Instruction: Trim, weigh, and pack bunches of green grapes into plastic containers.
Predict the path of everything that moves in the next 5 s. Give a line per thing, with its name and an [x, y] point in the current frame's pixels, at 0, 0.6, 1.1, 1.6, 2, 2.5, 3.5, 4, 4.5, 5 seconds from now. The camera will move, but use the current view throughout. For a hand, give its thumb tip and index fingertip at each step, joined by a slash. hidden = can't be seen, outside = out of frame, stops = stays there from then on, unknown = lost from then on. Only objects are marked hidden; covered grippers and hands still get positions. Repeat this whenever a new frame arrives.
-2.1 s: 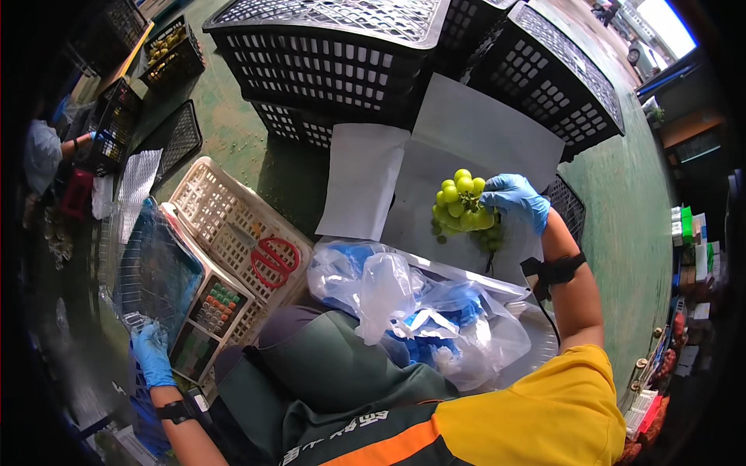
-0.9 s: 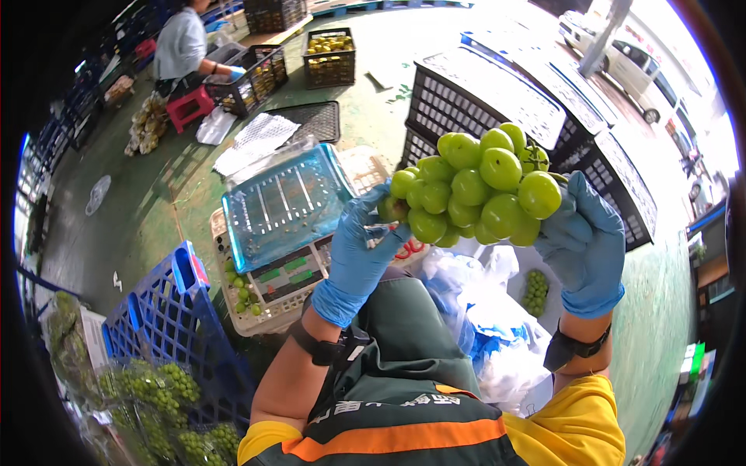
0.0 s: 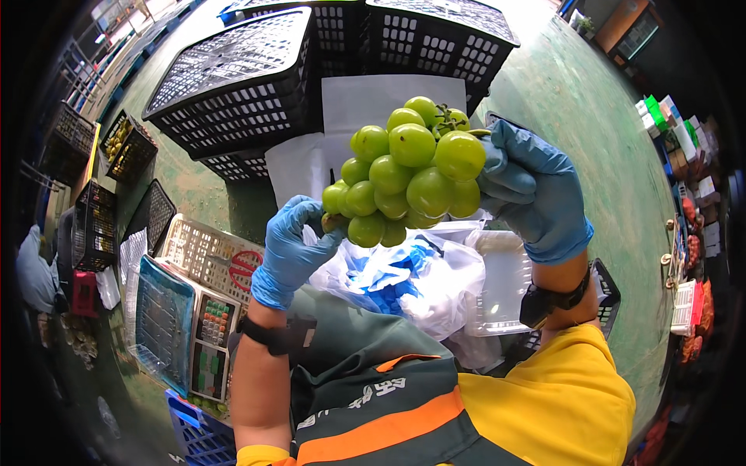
large bunch of green grapes: [404, 172] [435, 180] [445, 167] [379, 241] [484, 179] [389, 249] [205, 320] [155, 367] [163, 373] [127, 342]
single blemished green grape: [333, 223] [336, 226] [307, 205] [309, 226] [413, 272] hidden hidden hidden hidden hidden
left hand: [340, 231]/[332, 216] [345, 239]/[341, 223] [304, 218]/[314, 193] [302, 234]/[320, 215] [412, 283]/[413, 260] [259, 256]/[328, 213] [174, 348]/[193, 292] [172, 362]/[174, 317] [150, 378]/[157, 350] [121, 356]/[124, 337]
right hand: [512, 122]/[503, 156] [540, 140]/[528, 166] [486, 155]/[474, 169] [420, 228]/[414, 242] [528, 193]/[516, 204] [515, 185]/[507, 199] [226, 237]/[214, 272] [62, 355]/[99, 368] [197, 206]/[209, 228] [345, 190]/[333, 205]

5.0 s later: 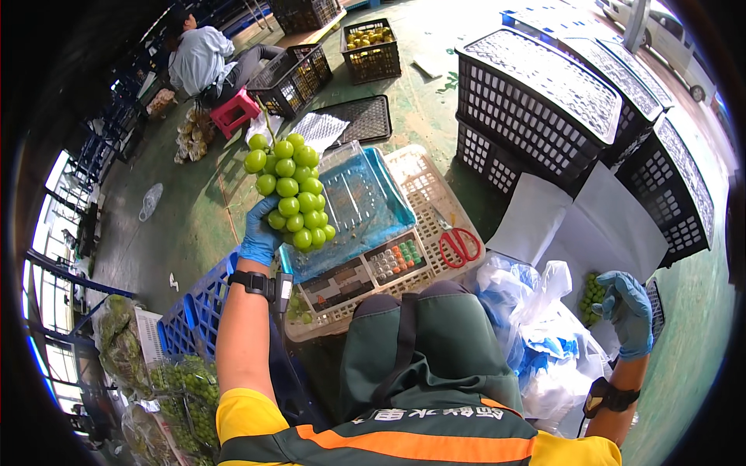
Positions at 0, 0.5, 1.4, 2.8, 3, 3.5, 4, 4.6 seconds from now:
large bunch of green grapes: [290, 192] [309, 190] [319, 216] stops
small cluster of green grapes: [289, 294] [289, 294] [289, 294] [289, 294] [280, 289] [261, 277] [283, 207] [288, 214]
left hand: [271, 196]/[287, 185] [298, 198]/[312, 179] [286, 259]/[288, 233] [301, 293]/[272, 268] [305, 288]/[286, 258] [270, 288]/[259, 267] [289, 213]/[268, 191] [247, 233]/[251, 226]
right hand: [624, 280]/[607, 280] [613, 279]/[598, 277] [545, 355]/[550, 353] [549, 349]/[545, 345] [533, 351]/[530, 349] [512, 348]/[499, 348] [511, 357]/[499, 362] [528, 266]/[520, 250]

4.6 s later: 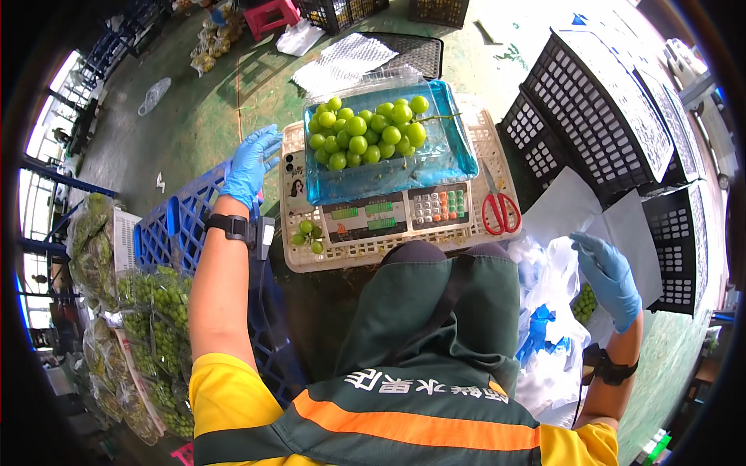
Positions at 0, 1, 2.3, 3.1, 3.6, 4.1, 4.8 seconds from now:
large bunch of green grapes: [372, 134] [379, 144] [382, 142] [385, 141] [391, 148] [334, 266] [282, 293]
clear plastic clamshell container: [377, 135] [376, 140] [384, 141] [384, 142] [388, 148] [344, 253] [280, 289]
small cluster of green grapes: [330, 118] [330, 118] [339, 127] [338, 131] [340, 143] hidden hidden
left hand: [269, 133]/[275, 127] [292, 87]/[315, 96] [322, 177]/[317, 158] [332, 181]/[337, 180] [318, 194]/[329, 186] [292, 291]/[317, 261] [259, 330]/[272, 304]
right hand: [582, 259]/[578, 241] [462, 126]/[457, 124] [455, 148]/[456, 137] [455, 151]/[450, 166] [469, 138]/[461, 132] [502, 215]/[476, 234] [472, 241]/[469, 247]

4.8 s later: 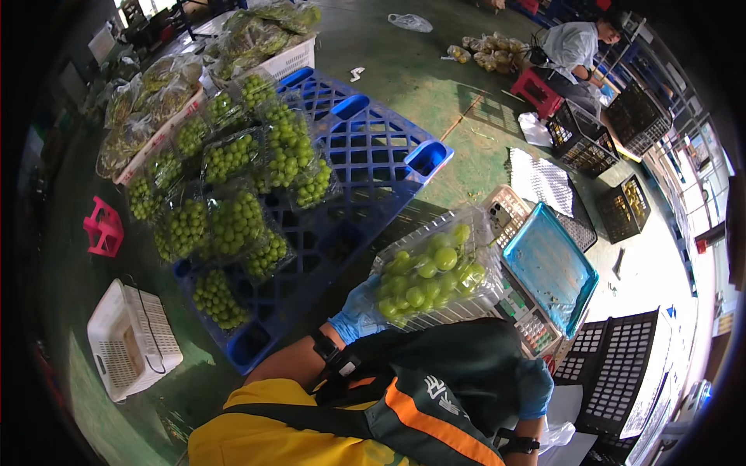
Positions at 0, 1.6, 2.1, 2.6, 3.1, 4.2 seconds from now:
large bunch of green grapes: [431, 273] [372, 174] stops
clear plastic clamshell container: [438, 270] [374, 174] stops
translucent plastic bag of blue and white wrappers: [558, 446] [558, 446] [496, 456] [487, 453] [506, 465] [506, 465]
left hand: [382, 270]/[414, 269] [450, 222]/[456, 215] [545, 431]/[567, 400] [536, 412]/[547, 404] [545, 375]/[549, 378] [514, 370]/[517, 374]
right hand: [539, 365]/[533, 367] outside outside/[497, 465] [472, 448]/[472, 445] outside outside

